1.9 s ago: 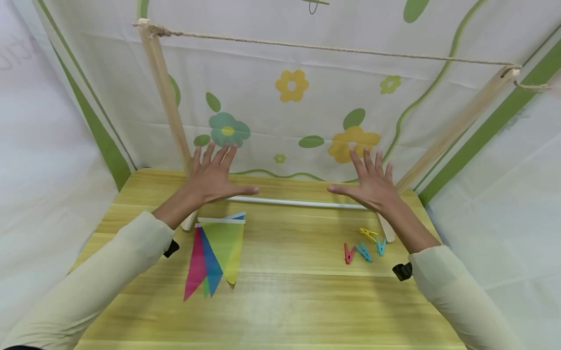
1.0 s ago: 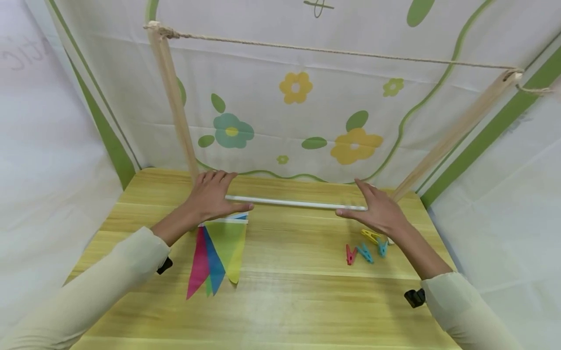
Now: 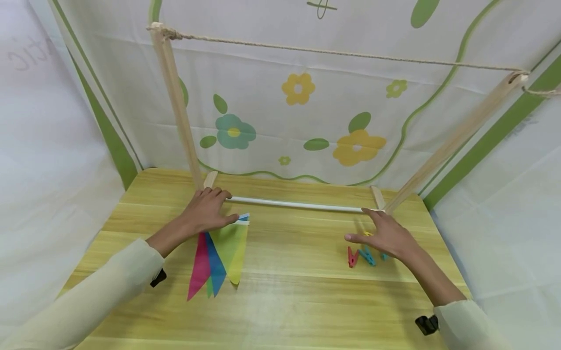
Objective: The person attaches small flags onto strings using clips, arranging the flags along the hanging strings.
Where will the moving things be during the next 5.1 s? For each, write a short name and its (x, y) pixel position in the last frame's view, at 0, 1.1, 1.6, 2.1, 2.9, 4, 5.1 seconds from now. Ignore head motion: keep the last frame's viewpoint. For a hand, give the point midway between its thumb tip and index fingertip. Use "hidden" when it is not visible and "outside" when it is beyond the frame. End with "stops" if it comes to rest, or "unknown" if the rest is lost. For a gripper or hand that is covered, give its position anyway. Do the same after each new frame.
yellow triangular flag: (231, 246) (231, 246) (230, 244) (231, 240) (238, 231) (244, 192) (244, 178)
light blue clothespin: (367, 257) (367, 257) (366, 252) (365, 245) (368, 244) (364, 225) (359, 191)
left hand: (233, 208) (214, 223) (211, 222) (213, 220) (225, 208) (220, 175) (224, 158)
right hand: (356, 223) (364, 253) (364, 255) (363, 248) (366, 242) (365, 220) (360, 186)

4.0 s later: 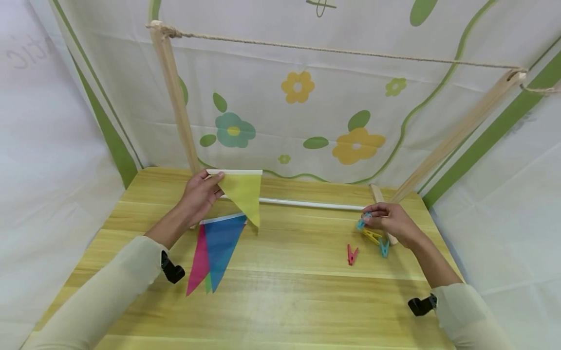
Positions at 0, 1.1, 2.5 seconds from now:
yellow triangular flag: (244, 191) (244, 176) (242, 147)
light blue clothespin: (363, 223) (358, 189) (351, 151)
left hand: (220, 173) (223, 157) (221, 120)
right hand: (365, 218) (359, 184) (350, 144)

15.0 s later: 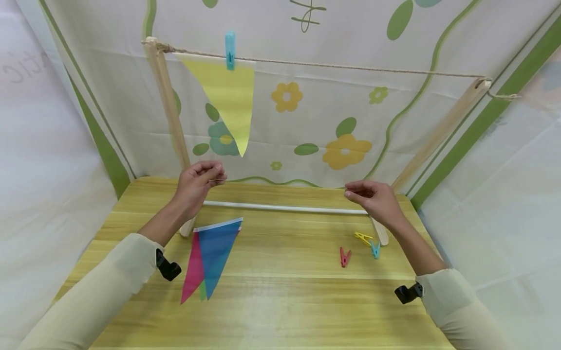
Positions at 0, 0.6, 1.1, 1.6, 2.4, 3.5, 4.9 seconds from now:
blue triangular flag: (216, 250) (216, 250) (216, 250) (216, 250) (216, 250) (218, 248) (227, 233)
left hand: (219, 165) (218, 181) (216, 194) (215, 203) (217, 217) (211, 227) (219, 215)
right hand: (346, 192) (347, 206) (348, 220) (348, 230) (348, 243) (341, 254) (343, 241)

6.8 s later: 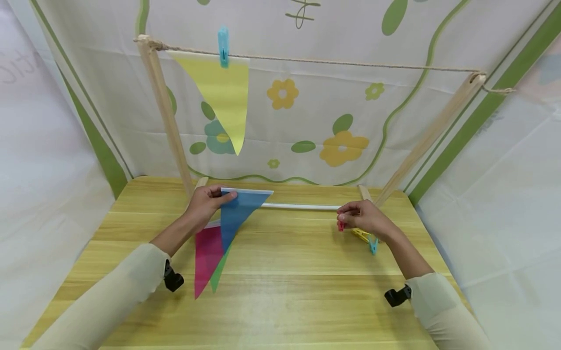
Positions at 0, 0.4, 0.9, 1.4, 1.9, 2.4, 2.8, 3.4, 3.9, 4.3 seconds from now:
blue triangular flag: (238, 211) (240, 199) (244, 189) (246, 185) (247, 180) (249, 175) (251, 169) (258, 164) (266, 157) (272, 154)
red clothespin: (340, 224) (340, 214) (341, 201) (339, 191) (336, 180) (335, 173) (335, 166) (332, 158) (327, 151) (326, 143)
left hand: (234, 194) (236, 186) (238, 176) (238, 170) (239, 164) (241, 160) (240, 155) (247, 148) (255, 139) (261, 133)
right hand: (340, 216) (340, 207) (340, 195) (339, 183) (337, 173) (335, 166) (335, 158) (332, 149) (327, 141) (326, 133)

